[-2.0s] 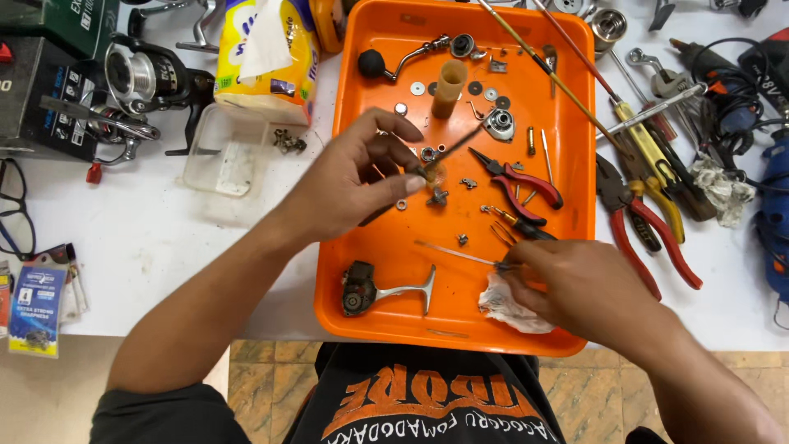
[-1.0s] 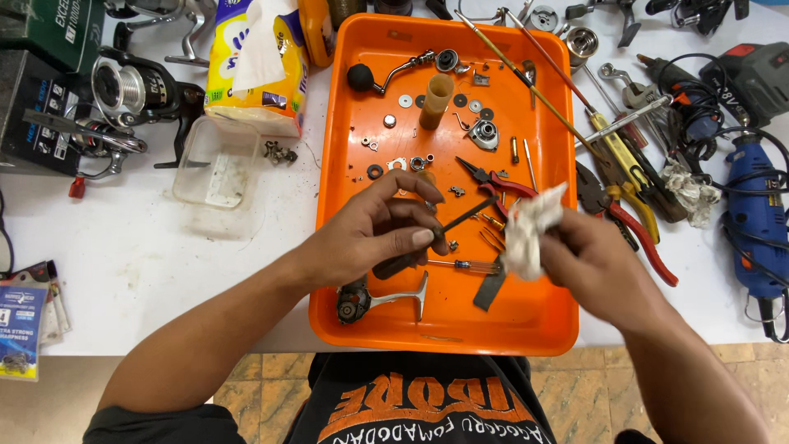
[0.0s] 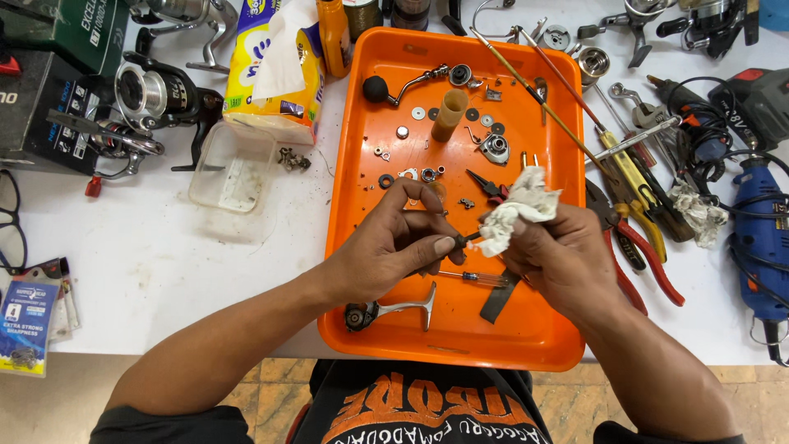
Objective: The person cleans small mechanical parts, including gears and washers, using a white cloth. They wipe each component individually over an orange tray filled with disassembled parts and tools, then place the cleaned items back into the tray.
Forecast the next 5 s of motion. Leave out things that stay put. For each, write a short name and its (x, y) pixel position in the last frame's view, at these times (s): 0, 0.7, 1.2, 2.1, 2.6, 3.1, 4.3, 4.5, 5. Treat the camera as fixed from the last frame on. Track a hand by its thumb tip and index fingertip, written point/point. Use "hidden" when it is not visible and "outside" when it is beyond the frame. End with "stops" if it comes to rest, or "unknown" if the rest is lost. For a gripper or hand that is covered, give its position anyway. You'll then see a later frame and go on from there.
crumpled white cloth: (518, 211) (532, 235) (532, 214) (510, 294) (487, 316) (500, 300) (395, 195) (386, 191) (235, 126)
dark-handled thin file: (454, 243) (443, 233) (445, 247) (563, 220) (657, 215) hidden (643, 213) stops
small dark metal gear: (462, 257) (462, 257) (462, 257) (462, 257) (462, 257) (462, 257) (462, 257) (460, 257) (437, 233)
left hand: (446, 242)/(441, 210) (434, 225)/(428, 208) (437, 230)/(435, 215) (595, 189)/(578, 176) (657, 171)/(671, 183) (710, 197)/(690, 178) (381, 187)/(385, 161) (371, 177)/(374, 158) (195, 105)/(176, 82)
right hand: (506, 220)/(523, 245) (537, 252)/(524, 249) (514, 218)/(513, 231) (516, 304)/(521, 298) (509, 316)/(523, 319) (506, 313)/(530, 307) (481, 233)/(487, 226) (467, 259)/(470, 251) (441, 239)/(441, 229)

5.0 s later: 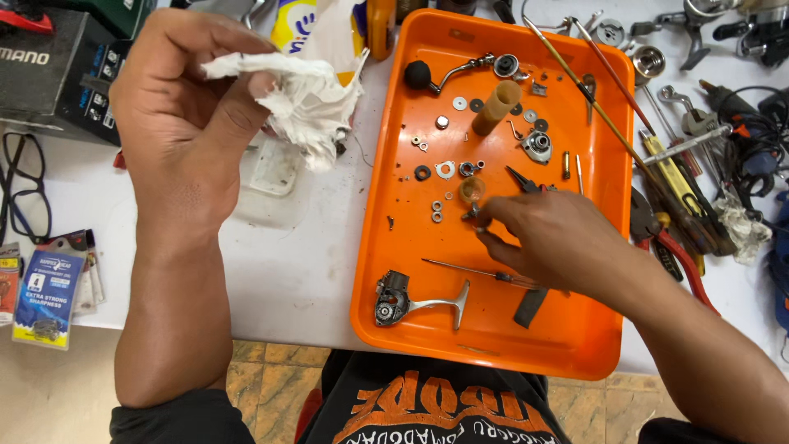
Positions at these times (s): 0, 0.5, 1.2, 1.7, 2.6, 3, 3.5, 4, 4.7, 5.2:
crumpled white cloth: (304, 105) (293, 83) (460, 164) (520, 216) (456, 181) (454, 178) (455, 173) (441, 189) (440, 195) (447, 203)
red and black needle-nose pliers: (529, 186) (529, 186) (529, 186) (529, 186) (529, 186) (533, 196) (575, 180) (696, 179) (716, 193) (716, 193)
small black and orange screwdriver: (573, 261) (573, 261) (573, 261) (573, 261) (573, 261) (573, 261) (573, 261) (573, 261) (564, 250) (614, 245)
small dark metal gear: (476, 229) (336, 163) stops
left hand: (268, 78)/(246, 52) (265, 57)/(256, 40) (430, 173)/(443, 153) (496, 234)/(505, 222) (437, 193)/(435, 179) (443, 199)/(426, 185) (444, 191)/(428, 181) (441, 198)/(425, 161) (425, 206)/(463, 176) (418, 195)/(445, 186)
right hand: (484, 237)/(482, 226) (342, 130)/(346, 127) (476, 176)/(486, 166) (531, 233)/(528, 217) (573, 228)/(585, 217) (536, 222)/(583, 207) (577, 200)/(592, 187) (682, 178)/(733, 201) (543, 250)/(571, 260) (582, 264)/(596, 288)

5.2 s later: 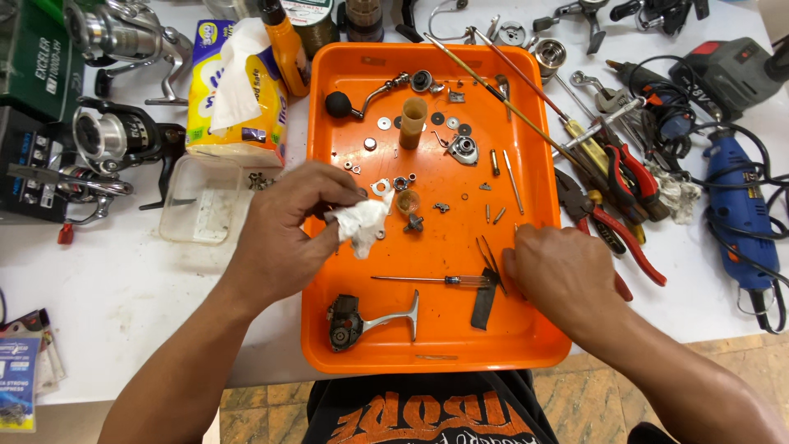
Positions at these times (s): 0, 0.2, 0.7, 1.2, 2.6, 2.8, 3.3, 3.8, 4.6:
crumpled white cloth: (362, 223) (353, 213) (370, 214) (335, 198) (387, 214) (397, 230) (413, 246) (401, 242) (403, 238)
small black and orange screwdriver: (518, 237) (516, 289) stops
small metal slider piece: (485, 186) (485, 186) hidden hidden (440, 203) (410, 218) (413, 223) (413, 226) (423, 225)
left hand: (335, 220)/(355, 208) (355, 200)/(336, 203) (367, 204)/(366, 195) (333, 187)/(329, 174) (391, 217)/(385, 179) (396, 230)/(391, 202) (406, 231)/(403, 218) (403, 228)/(405, 202) (387, 211)/(400, 195)
right hand: (529, 255)/(542, 275) (495, 256)/(480, 245) (482, 229)/(433, 195) (472, 205)/(447, 180) (454, 210)/(453, 203) (419, 220)/(414, 211) (415, 224)/(414, 213) (420, 229)/(420, 211) (424, 225)/(424, 225)

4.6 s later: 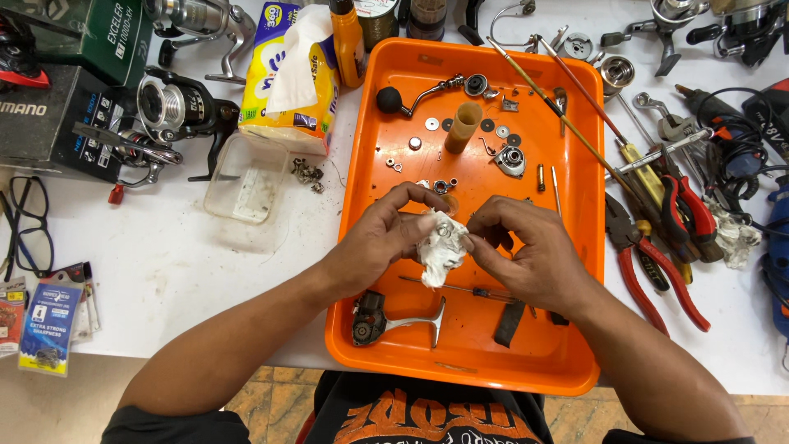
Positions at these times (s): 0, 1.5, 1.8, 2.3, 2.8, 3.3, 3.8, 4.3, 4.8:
crumpled white cloth: (441, 247) (433, 258) (439, 257) (450, 255) (447, 244) (451, 238) (459, 280) (454, 272) (454, 272)
small metal slider piece: (464, 237) (453, 247) (462, 240) (471, 236) (452, 233) (474, 219) (477, 217) (455, 238) (451, 240)
left hand: (429, 218)/(443, 202) (446, 244)/(451, 215) (437, 228)/(450, 199) (446, 246)/(449, 204) (441, 235)/(444, 179) (442, 231)/(451, 205) (462, 291)/(483, 263) (452, 243)/(453, 240) (444, 241)/(448, 242)
right hand: (465, 237)/(465, 237) (455, 252)/(457, 248) (465, 236)/(461, 241) (472, 232)/(474, 233) (461, 228)/(461, 220) (476, 216)/(483, 211) (480, 214)/(486, 208) (459, 236)/(462, 232) (454, 244)/(448, 232)

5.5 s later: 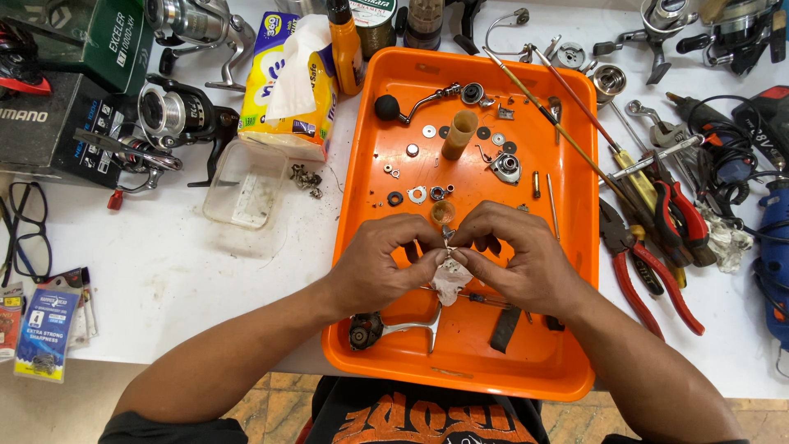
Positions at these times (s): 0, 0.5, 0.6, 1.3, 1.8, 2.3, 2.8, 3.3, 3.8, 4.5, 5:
dark sandpaper strip: (504, 329) (504, 329) (504, 329) (504, 329) (504, 329) (504, 329) (504, 329) (517, 313) (453, 236) (440, 255) (437, 255)
small metal slider piece: (448, 248) (452, 248) (452, 246) (453, 237) (474, 222) (498, 216) (521, 210) stops
left hand: (444, 251)/(444, 251) (446, 254)/(448, 247) (445, 251)/(447, 247) (440, 238)/(442, 240) (438, 238)/(441, 237) (436, 238)/(438, 232) (434, 233)/(434, 238) (434, 235)/(432, 245) (434, 247)/(434, 245) (438, 255)/(444, 246) (436, 256)/(446, 250)
right hand: (453, 248)/(446, 244) (457, 247)/(459, 249) (456, 246)/(459, 250) (465, 238)/(463, 241) (484, 221)/(484, 219) (506, 232)/(508, 230) (514, 303)/(523, 291) (548, 310)/(553, 300) (478, 228)/(489, 236) (454, 254)/(447, 248) (458, 258)/(456, 259)

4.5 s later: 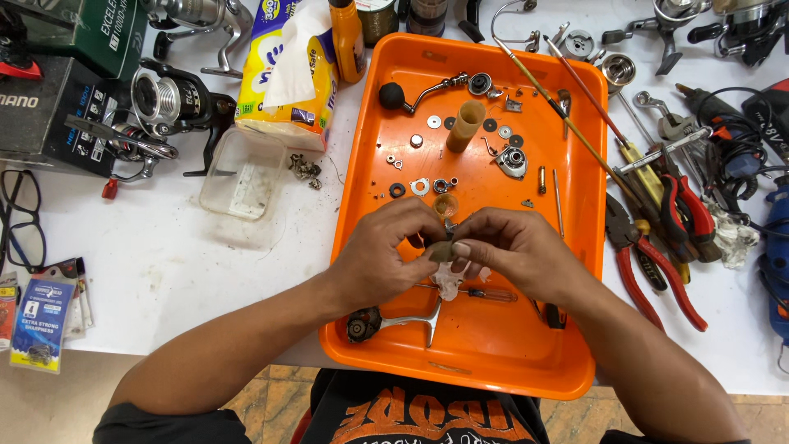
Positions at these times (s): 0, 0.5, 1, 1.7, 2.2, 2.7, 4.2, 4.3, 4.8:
dark sandpaper strip: (444, 250) (440, 250) (443, 256) (451, 235) (443, 248) (445, 251) (449, 261) (446, 247) (446, 250)
left hand: (440, 250)/(447, 241) (439, 250)/(449, 245) (439, 261)/(447, 252) (447, 245)/(443, 244) (449, 256)/(450, 248) (451, 254)/(451, 249) (451, 251)/(450, 251) stops
right hand: (457, 249)/(449, 242) (461, 252)/(459, 253) (463, 255)/(464, 261) (469, 243)/(467, 244) (463, 256)/(462, 257) (467, 259)/(463, 259) (465, 266)/(461, 267) (469, 256)/(466, 258) (467, 261)/(465, 260)

